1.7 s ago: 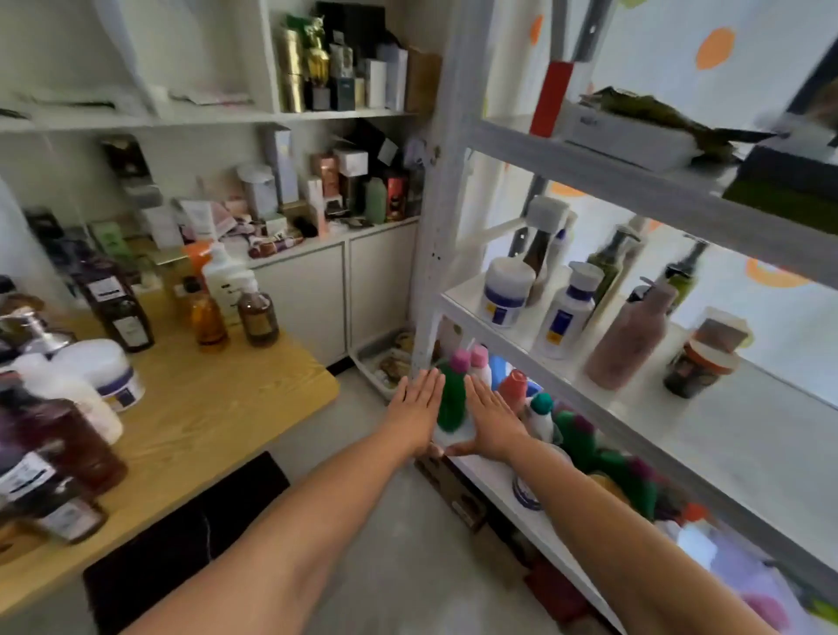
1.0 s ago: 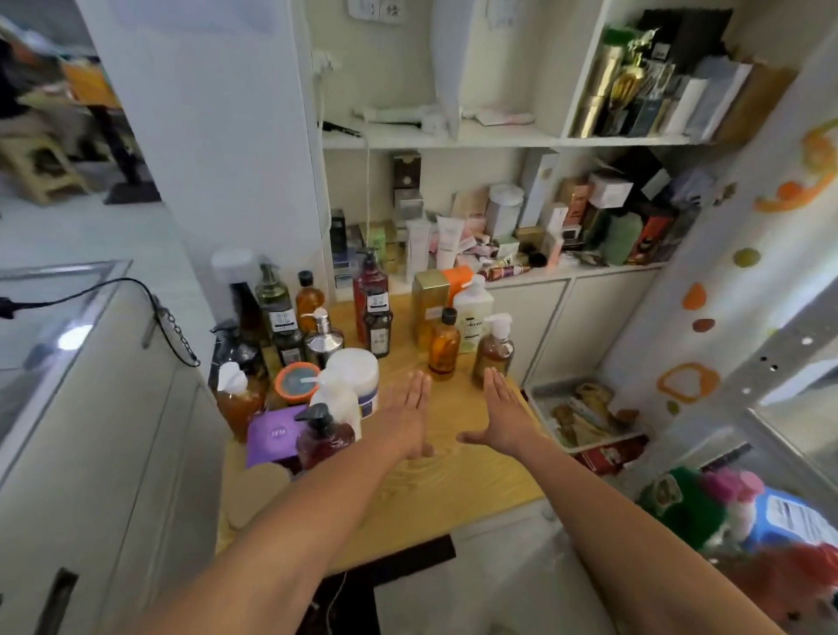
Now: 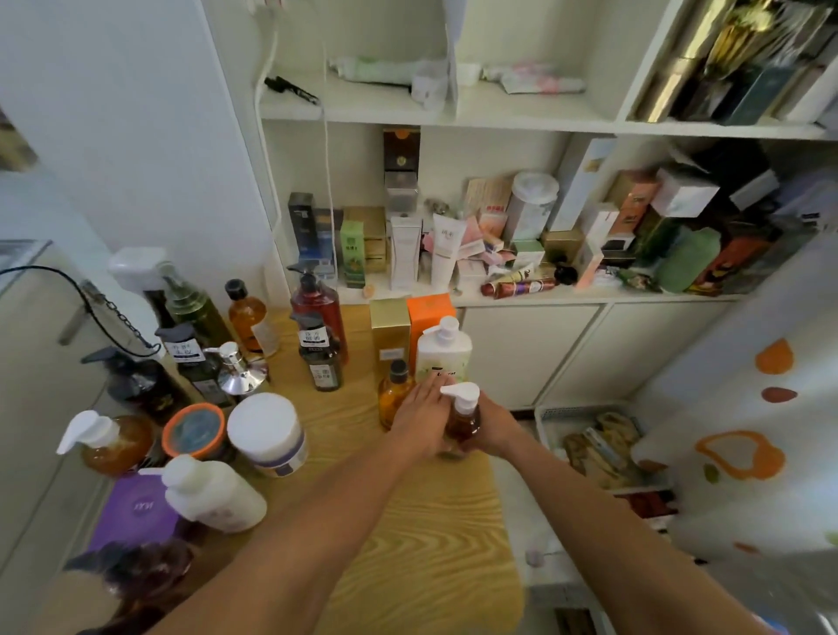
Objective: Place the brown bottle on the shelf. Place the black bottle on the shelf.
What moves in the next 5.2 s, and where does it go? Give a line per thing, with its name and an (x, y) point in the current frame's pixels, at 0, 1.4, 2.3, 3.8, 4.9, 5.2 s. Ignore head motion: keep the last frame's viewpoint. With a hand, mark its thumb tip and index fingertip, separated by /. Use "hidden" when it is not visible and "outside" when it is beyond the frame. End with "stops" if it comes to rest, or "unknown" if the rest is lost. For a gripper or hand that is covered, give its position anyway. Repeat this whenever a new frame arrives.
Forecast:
brown bottle with white pump: (462, 419) outside hidden hidden hidden hidden
left hand: (463, 444)/(453, 369) outside unknown
right hand: (459, 451)/(465, 396) outside unknown

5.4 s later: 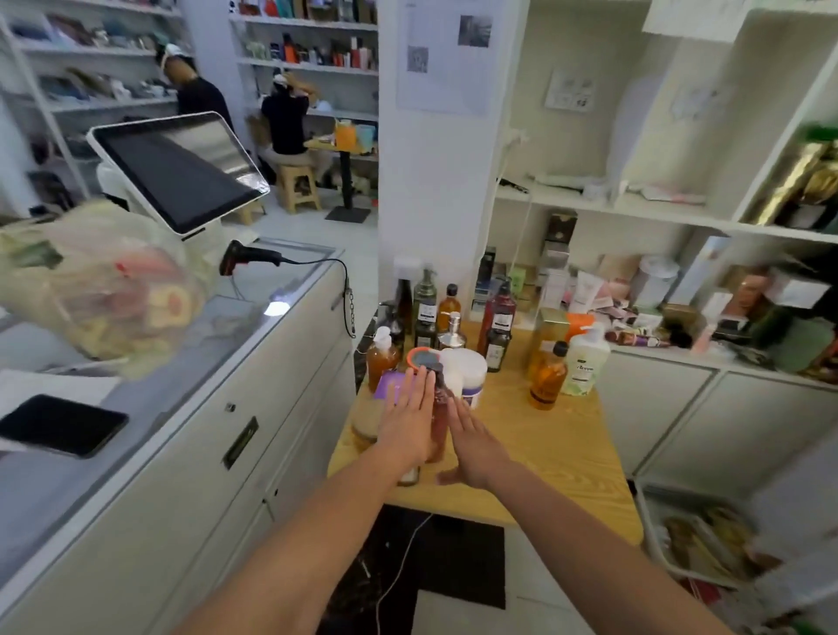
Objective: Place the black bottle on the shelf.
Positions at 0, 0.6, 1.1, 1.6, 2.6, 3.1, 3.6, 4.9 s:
black bottle with white labels: (410, 474) (410, 474) (401, 431) (403, 432) outside hidden hidden hidden
left hand: (432, 436)/(427, 368) (396, 458)/(383, 395) (400, 460)/(389, 405) (404, 447)/(403, 417) outside unknown
right hand: (430, 475)/(452, 392) (403, 479)/(428, 406) (407, 478)/(423, 425) (410, 460)/(425, 422) outside unknown

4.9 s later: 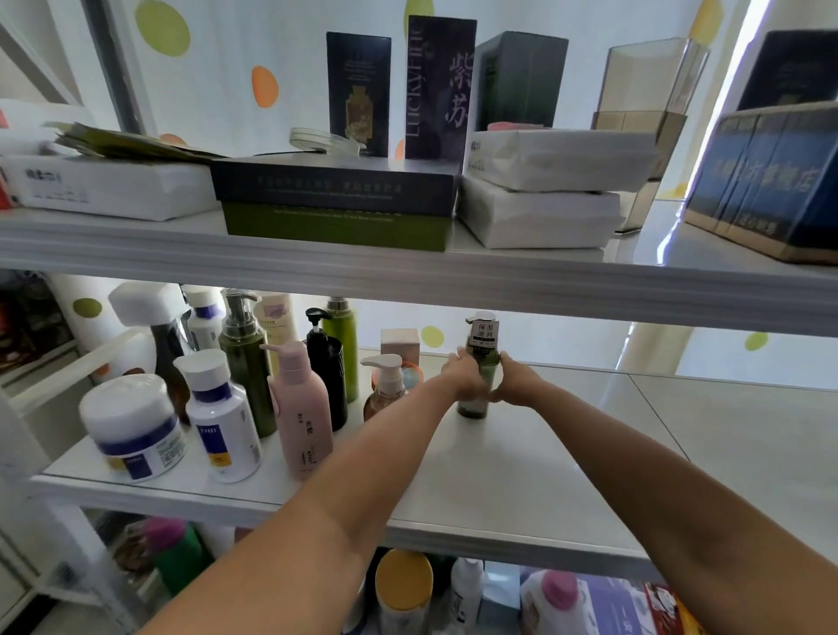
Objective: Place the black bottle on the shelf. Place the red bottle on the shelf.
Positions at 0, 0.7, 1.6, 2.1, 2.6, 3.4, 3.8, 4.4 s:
left hand: (491, 402)/(459, 355) (473, 531)/(462, 437) unknown
right hand: (490, 394)/(491, 357) (463, 543)/(488, 449) unknown

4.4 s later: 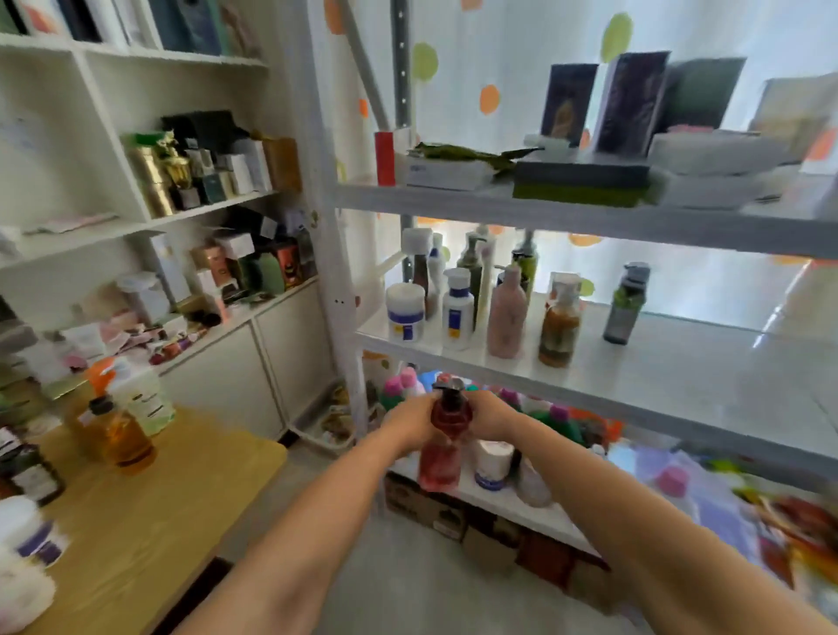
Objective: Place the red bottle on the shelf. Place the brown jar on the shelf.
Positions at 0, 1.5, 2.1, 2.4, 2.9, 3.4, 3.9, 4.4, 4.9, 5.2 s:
red bottle with black pump: (444, 440) (635, 317) (630, 317) (630, 316) (632, 309) stops
left hand: (454, 446)/(454, 402) (646, 303)/(634, 284) (638, 302)/(635, 289) (641, 305)/(620, 279) (643, 335)/(624, 281) (542, 390)/(514, 331) (207, 466)/(136, 421) outside outside outside
right hand: (450, 436)/(448, 419) (644, 309)/(651, 293) (643, 306)/(644, 290) (645, 307)/(653, 282) (645, 350)/(669, 298) (542, 399)/(548, 333) (226, 468)/(214, 390) outside outside outside

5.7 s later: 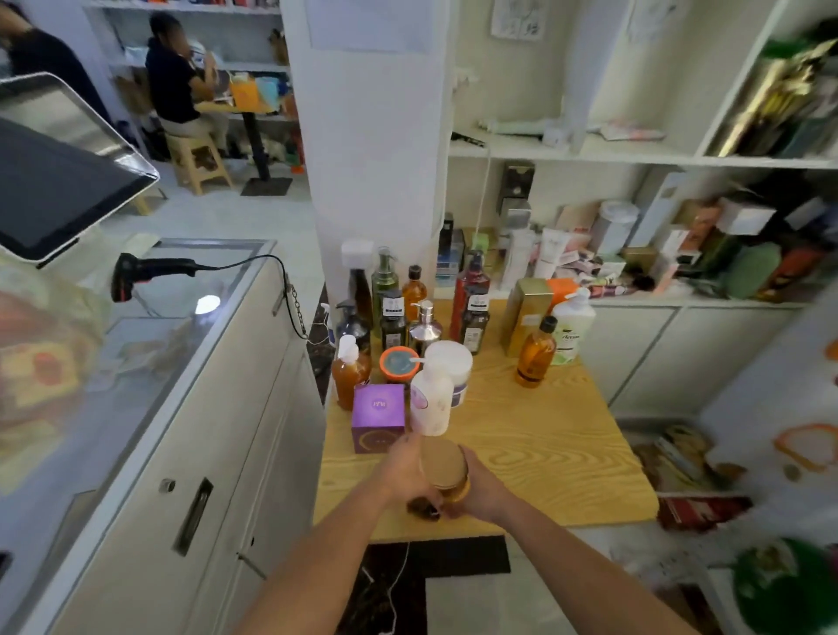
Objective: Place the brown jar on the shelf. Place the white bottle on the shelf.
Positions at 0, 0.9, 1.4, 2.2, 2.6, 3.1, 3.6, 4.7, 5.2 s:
brown jar with tan lid: (441, 475) outside hidden hidden hidden hidden hidden hidden hidden
left hand: (449, 511)/(433, 446) outside unknown
right hand: (436, 512)/(456, 441) outside unknown

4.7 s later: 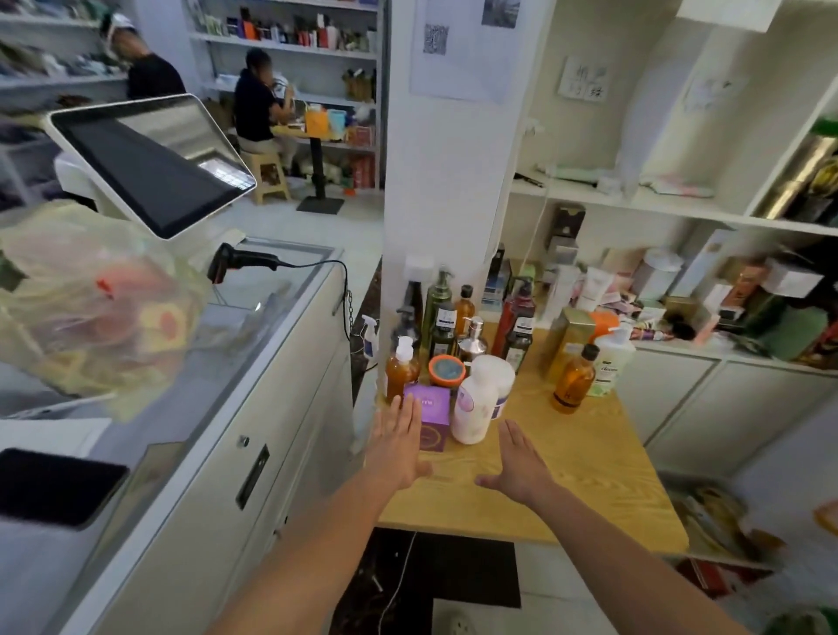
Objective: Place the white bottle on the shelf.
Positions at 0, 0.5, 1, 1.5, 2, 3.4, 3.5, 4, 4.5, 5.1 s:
white pump bottle: (474, 403) (478, 399) (487, 403) (620, 482) outside hidden hidden hidden hidden hidden
left hand: (434, 461)/(414, 394) (481, 406)/(466, 372) (494, 419)/(486, 391) (632, 505)/(624, 454) outside unknown
right hand: (473, 471)/(504, 413) (482, 413)/(489, 380) (487, 420)/(488, 389) (612, 496)/(626, 466) outside unknown

